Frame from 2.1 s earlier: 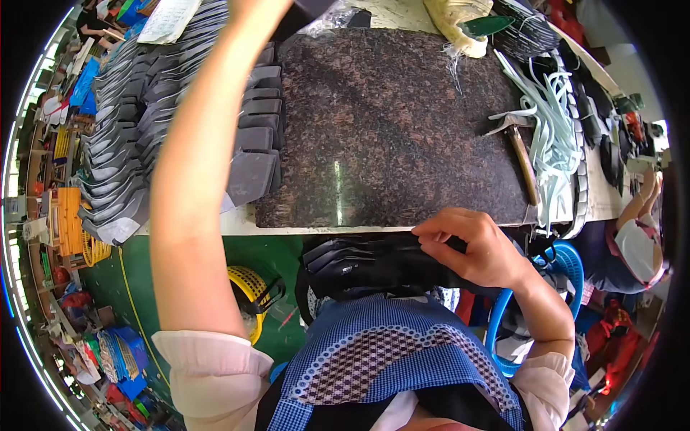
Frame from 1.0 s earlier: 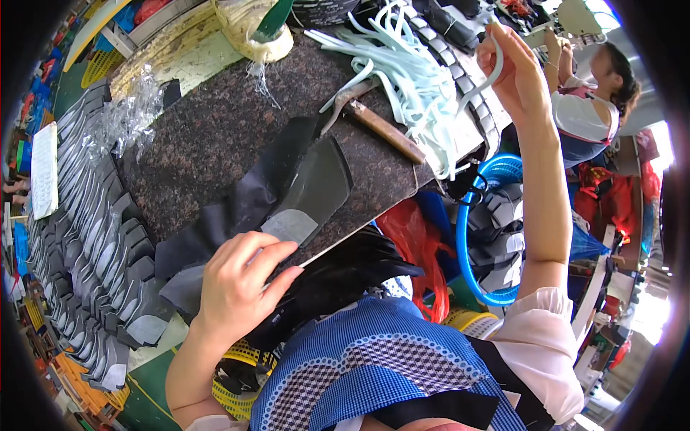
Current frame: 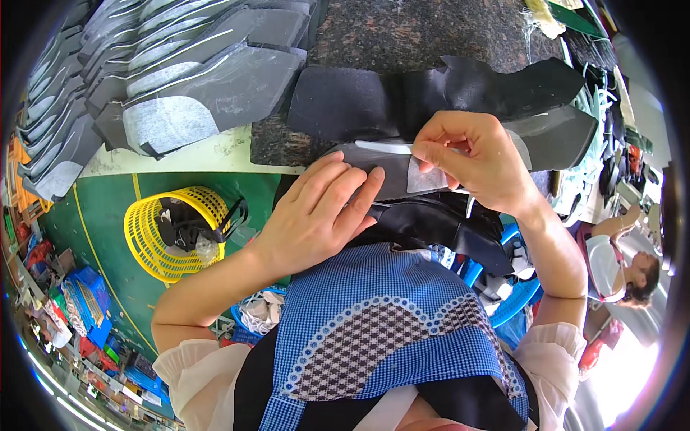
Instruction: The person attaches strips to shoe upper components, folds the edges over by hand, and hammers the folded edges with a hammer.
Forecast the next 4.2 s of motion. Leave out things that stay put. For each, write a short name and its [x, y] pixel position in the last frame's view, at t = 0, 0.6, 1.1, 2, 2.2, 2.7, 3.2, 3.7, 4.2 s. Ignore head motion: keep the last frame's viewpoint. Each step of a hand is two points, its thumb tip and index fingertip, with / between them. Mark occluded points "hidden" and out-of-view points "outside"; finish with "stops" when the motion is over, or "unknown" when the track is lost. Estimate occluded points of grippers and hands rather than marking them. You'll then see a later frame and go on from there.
grey shoe upper with open black lining: [431, 124] [428, 123] [424, 121] [435, 113] [431, 111] [425, 111] [473, 117] [449, 103] [469, 112]
single pale blue strip: [410, 149] [437, 131] [449, 122] [445, 123] [441, 120] [446, 122] [490, 121] stops
left hand: [364, 219]/[376, 179] [381, 210]/[409, 143] [440, 173]/[459, 137] [476, 174]/[493, 125] [478, 174]/[492, 124] [470, 172]/[487, 125] [466, 94]/[482, 44] [439, 71]/[428, 49] [480, 60]/[428, 62]
right hand: [419, 150]/[420, 158] [476, 131]/[481, 135] [509, 126]/[517, 121] [529, 104]/[531, 101] [519, 97]/[524, 98] [519, 111]/[523, 111] [571, 234]/[552, 248] [520, 218]/[539, 173] [482, 131]/[491, 118]

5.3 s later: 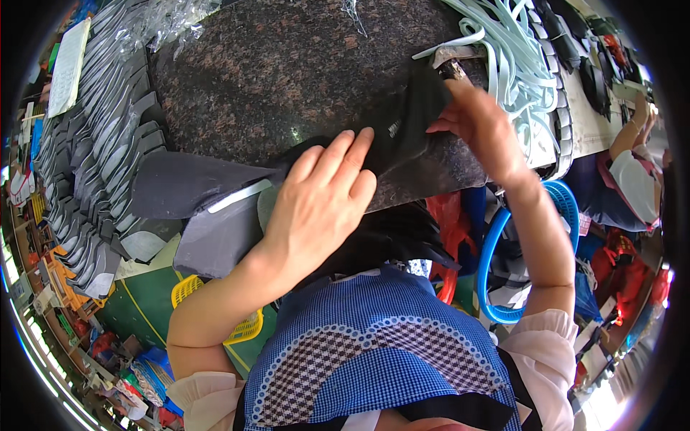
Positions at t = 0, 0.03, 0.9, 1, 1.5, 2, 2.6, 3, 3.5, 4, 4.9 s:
grey shoe upper with open black lining: [302, 167] [298, 172] [309, 167] [308, 179] [277, 202] [249, 225] [268, 215] [245, 218] [298, 190] [333, 186] [364, 281]
stack of black folded shoe uppers: [388, 239] [388, 239] [388, 239] [388, 239] [388, 239] [388, 239] [388, 239] [388, 239] [388, 239] [388, 239] [326, 275]
left hand: [351, 188]/[350, 182] [352, 189]/[351, 184] [286, 158]/[273, 138] [272, 181]/[270, 160] [236, 206]/[237, 184] [219, 240]/[225, 217] [231, 253]/[239, 231] [233, 228]/[219, 202] [291, 234]/[294, 203] [332, 218]/[321, 204] [315, 259]/[337, 193]
right hand: [447, 96]/[425, 99] [446, 86]/[425, 96] [371, 140]/[369, 133] [372, 143]/[368, 140] [294, 224]/[271, 182] [313, 221]/[272, 208] [339, 209]/[316, 196] [254, 204]/[256, 195] [356, 202]/[316, 178] [362, 202]/[349, 188] [407, 255]/[382, 236]

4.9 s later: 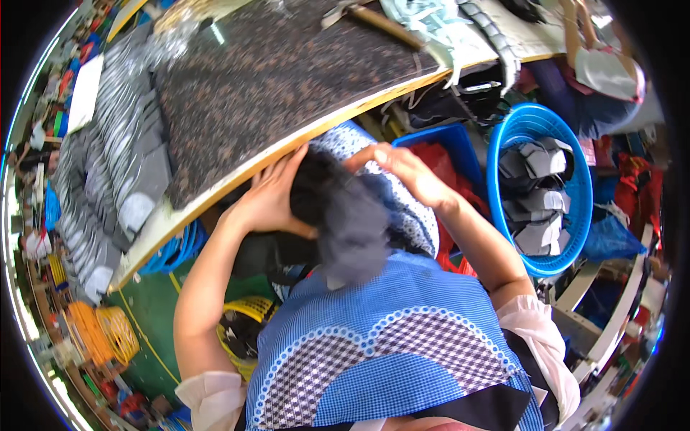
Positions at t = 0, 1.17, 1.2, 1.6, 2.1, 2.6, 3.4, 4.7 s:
stack of black folded shoe uppers: [302, 215] [136, 185] [135, 179] [163, 129] [174, 128] [173, 123] [183, 59] [247, 5]
pile of pale blue strips: [426, 19] [426, 19] [426, 19] [426, 19] outside outside stops
left hand: [300, 224]/[303, 144] [202, 194]/[200, 169] [199, 190]/[198, 164] [200, 145]/[210, 132] [207, 110]/[230, 111] [210, 89]/[240, 95] [251, 39]/[263, 33] [255, 43]/[284, 41]
right hand: [374, 159]/[351, 163] [197, 224]/[194, 66] [192, 205]/[202, 48] [411, 0]/outside outside [432, 22]/[432, 19] [436, 19]/[440, 18] outside

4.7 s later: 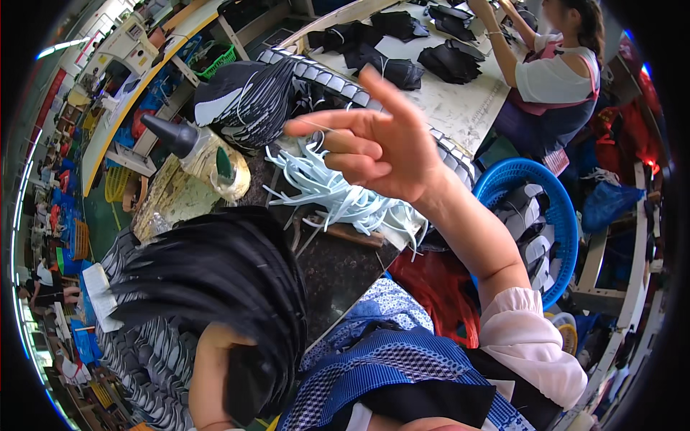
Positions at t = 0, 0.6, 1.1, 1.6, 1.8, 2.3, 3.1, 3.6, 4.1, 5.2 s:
stack of black folded shoe uppers: [226, 280] [164, 272] [181, 162] [317, 69] [328, 81] [326, 72] stops
thin white elastic band: [318, 129] [172, 272] [170, 96] [325, 53] hidden hidden hidden hidden hidden hidden
long row of overlapping grey and black pieces: [350, 92] [372, 99] [396, 63] hidden hidden hidden hidden hidden [432, 118] [432, 118]
white paper notepad: [101, 296] [101, 296] [101, 296] [101, 296] [101, 296] [101, 296] [101, 296] [515, 136] [477, 158] hidden
left hand: [259, 326]/[271, 291] [247, 221]/[259, 187] [210, 100]/[234, 87] [329, 72]/[336, 75] [299, 159]/[296, 143] [236, 384]/[226, 372] [268, 425]/[266, 422] [228, 410]/[223, 409] [229, 409]/[223, 406] [163, 257]/[156, 244]
right hand: [360, 78]/[306, 130] [386, 121]/[385, 76] [425, 105]/[426, 70] [329, 78]/[334, 52] [347, 53]/[349, 37] [148, 201]/[152, 208] [67, 278]/[61, 263] [565, 108]/[547, 77] [499, 153]/[493, 156] [172, 252]/[155, 239]

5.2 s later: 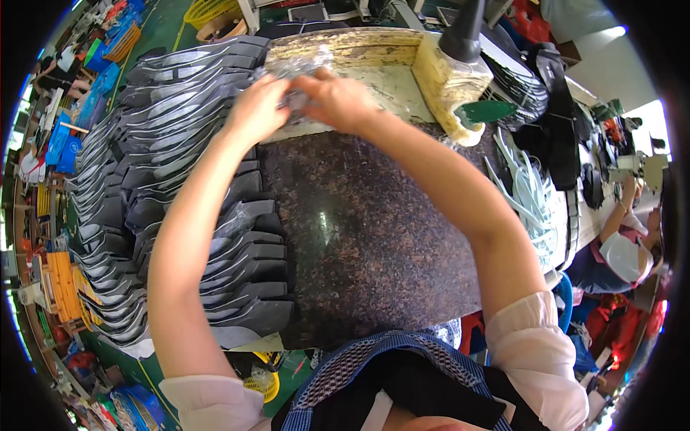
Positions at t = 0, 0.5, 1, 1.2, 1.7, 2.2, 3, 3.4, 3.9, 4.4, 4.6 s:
crumpled clear plastic scraps: [295, 86] [336, 87] [331, 87] [346, 89] [398, 73] [373, 83] [386, 85] [386, 85] hidden hidden hidden
grey shoe upper with white patch: [246, 325] [246, 325] [246, 325] [246, 325] [246, 325] [246, 325] [246, 325] [246, 325] [247, 317] [300, 374] [370, 332]
hammer with wooden handle: [520, 247] [520, 247] [520, 247] [520, 247] [520, 247] [520, 247] [520, 247] [520, 247] [520, 247] [526, 238] [547, 241]
left hand: [287, 107]/[289, 86] [299, 87]/[297, 60] [310, 110]/[311, 89] [309, 73]/[306, 61] [238, 127]/[240, 118] [354, 104]/[334, 70] [230, 152]/[223, 108] [232, 326]/[215, 307] [234, 333]/[218, 332] [291, 387]/[281, 337] [374, 321]/[368, 308]
right hand: [308, 112]/[299, 80] [382, 99]/[363, 51] [350, 89]/[337, 70] [346, 83]/[336, 59] [356, 75]/[351, 64] [388, 85]/[377, 58] [436, 95]/[432, 84] [560, 211]/[551, 205] [521, 257]/[527, 242] [522, 231]/[529, 226] [534, 243]/[530, 250]

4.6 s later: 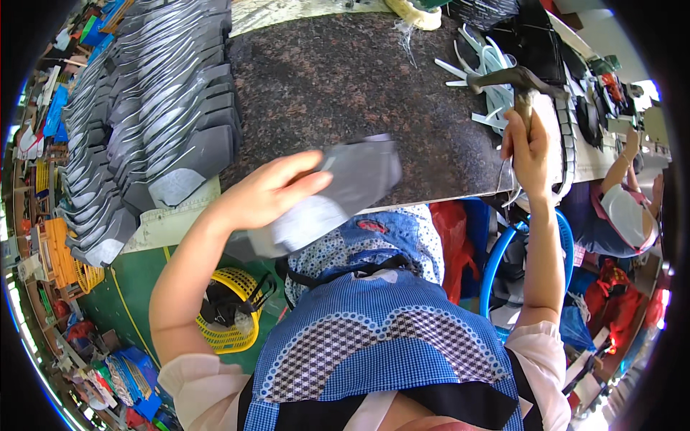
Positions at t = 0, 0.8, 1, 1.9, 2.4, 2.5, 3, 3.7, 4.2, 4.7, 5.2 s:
grey shoe upper with white patch: [318, 205] [351, 174] [360, 173] [363, 165] [343, 186] [345, 172] [353, 167] [319, 184] [353, 160] [345, 163] [334, 174]
hammer with wooden handle: [523, 102] [436, 126] [432, 122] [425, 126] [422, 162] [427, 89] [411, 106] [378, 192] [389, 134] [366, 155] [367, 157]
left hand: [319, 185]/[316, 177] [366, 151]/[373, 136] [368, 154]/[374, 140] [350, 174]/[364, 157] [346, 176]/[350, 166] [351, 159]/[354, 149] [340, 175]/[351, 156] [313, 194]/[313, 180] [338, 166]/[335, 161] [323, 179]/[323, 172] [313, 192]/[315, 184]
right hand: [511, 112]/[509, 124] [438, 155]/[438, 138] [432, 145]/[440, 132] [425, 162]/[429, 157] [421, 173]/[422, 157] [422, 143]/[425, 128] [414, 142]/[423, 147] [384, 188]/[393, 183] [404, 134]/[406, 131] [386, 161]/[400, 158] [387, 176]/[388, 168]

